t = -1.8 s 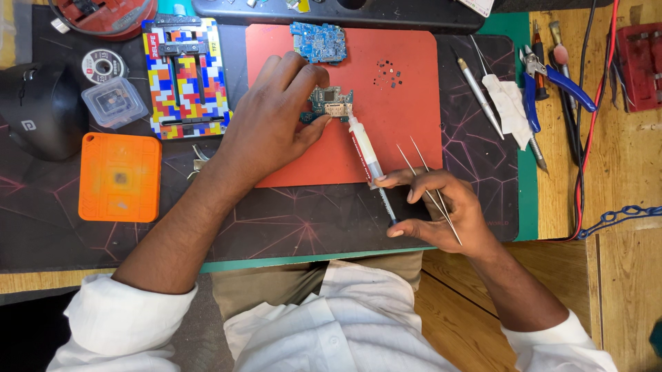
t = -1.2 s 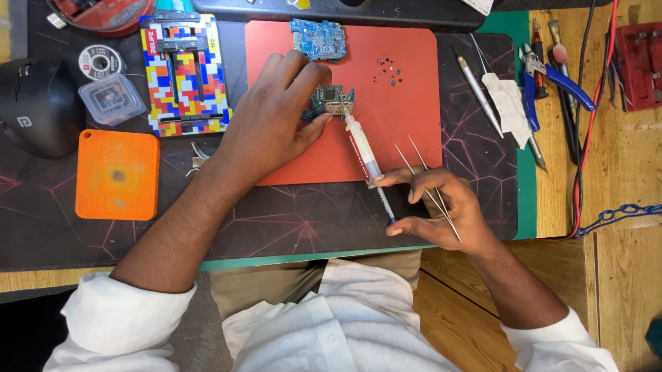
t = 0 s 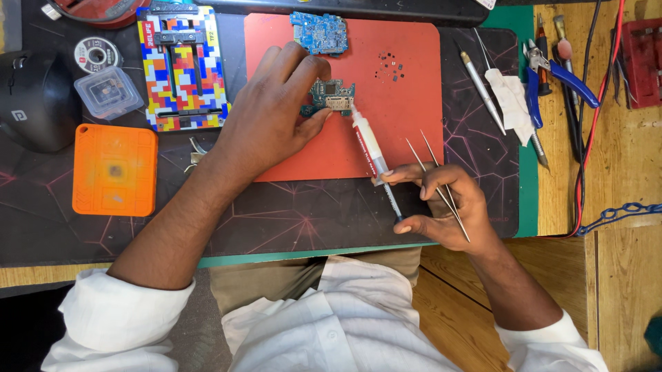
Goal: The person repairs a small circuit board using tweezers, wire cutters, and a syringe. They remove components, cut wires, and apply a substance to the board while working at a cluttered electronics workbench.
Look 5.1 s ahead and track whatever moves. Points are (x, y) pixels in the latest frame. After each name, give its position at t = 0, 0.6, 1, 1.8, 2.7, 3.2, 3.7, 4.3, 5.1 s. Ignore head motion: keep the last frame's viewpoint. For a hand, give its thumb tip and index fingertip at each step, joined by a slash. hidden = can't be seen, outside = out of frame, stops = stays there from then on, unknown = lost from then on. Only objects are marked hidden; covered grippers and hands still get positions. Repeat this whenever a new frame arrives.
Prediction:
white flux syringe: (376, 156) (491, 120) (549, 142) stops
metal tweezers: (444, 192) (531, 183) (563, 174) (599, 69) (512, 74) (492, 81) (475, 74) (446, 71) (448, 73)
black hot air gun: hidden hidden hidden hidden hidden hidden outside (297, 96) (326, 31)
left hand: (329, 115)/(324, 75) (316, 103)/(308, 69) unknown
right hand: (401, 229)/(425, 194) (480, 192)/(507, 163) (526, 159)/(503, 123) (604, 57)/(558, 35) (481, 78)/(465, 55) (464, 87)/(462, 61) (445, 85)/(453, 60) (415, 86)/(416, 64) (416, 80)/(423, 65)

